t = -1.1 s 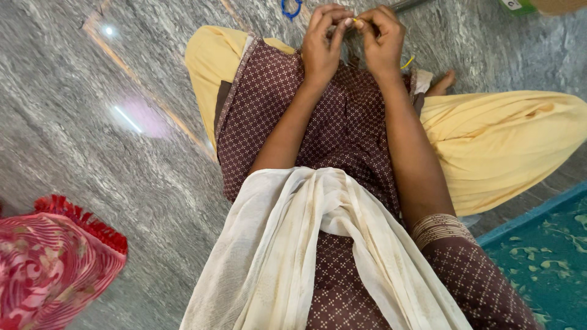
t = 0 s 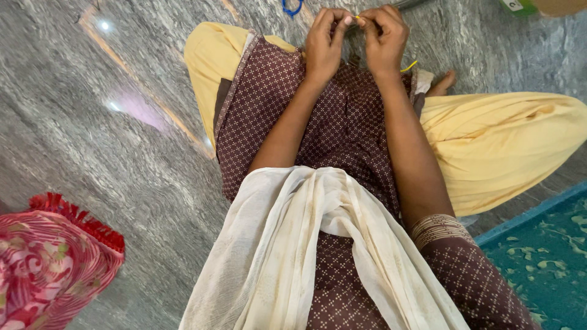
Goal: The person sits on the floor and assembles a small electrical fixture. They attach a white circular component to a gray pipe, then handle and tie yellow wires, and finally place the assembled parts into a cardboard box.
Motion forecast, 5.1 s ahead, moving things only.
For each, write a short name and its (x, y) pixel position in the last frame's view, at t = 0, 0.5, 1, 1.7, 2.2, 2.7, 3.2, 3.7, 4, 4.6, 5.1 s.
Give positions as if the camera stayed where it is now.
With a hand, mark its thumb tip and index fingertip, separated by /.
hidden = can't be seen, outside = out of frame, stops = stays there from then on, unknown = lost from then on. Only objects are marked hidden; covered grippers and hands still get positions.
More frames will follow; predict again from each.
yellow wire: (360, 19) (360, 21) (353, 5) (361, 8) (341, 22) (337, 22) (337, 27) (330, 30) (332, 32) (353, 20) (346, 11)
left hand: (349, 18)/(349, 16) (352, 28)/(357, 30) (344, 19)/(351, 19) (365, 26)/(357, 3) (339, 12)/(339, 3) (321, 10)/(333, 3) (331, 15)/(329, 10) (323, 12)/(319, 8) (322, 14)/(322, 9) (349, 27)/(355, 31) (344, 23)/(351, 27)
right hand: (362, 18)/(362, 17) (367, 20)/(363, 17) (366, 20)/(375, 0) (360, 27)/(357, 9) (351, 32)/(347, 23) (348, 30)/(347, 25) (346, 34)/(344, 32) (346, 36)/(341, 31) (351, 31)/(346, 28) (368, 9)/(366, 10) (368, 10)/(367, 15)

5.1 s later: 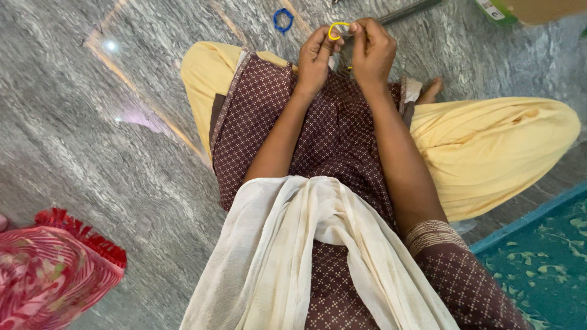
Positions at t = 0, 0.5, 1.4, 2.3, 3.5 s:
yellow wire: (337, 24) (343, 18) (329, 28) (343, 19) (344, 13)
left hand: (335, 35)/(342, 39) (331, 31)/(337, 37) (311, 18)/(323, 21) (320, 24)/(326, 21) (322, 27)/(328, 33)
right hand: (356, 23)/(356, 28) (362, 19)/(360, 25) (340, 51)/(342, 56) (355, 33)/(353, 44) (362, 22)/(363, 23)

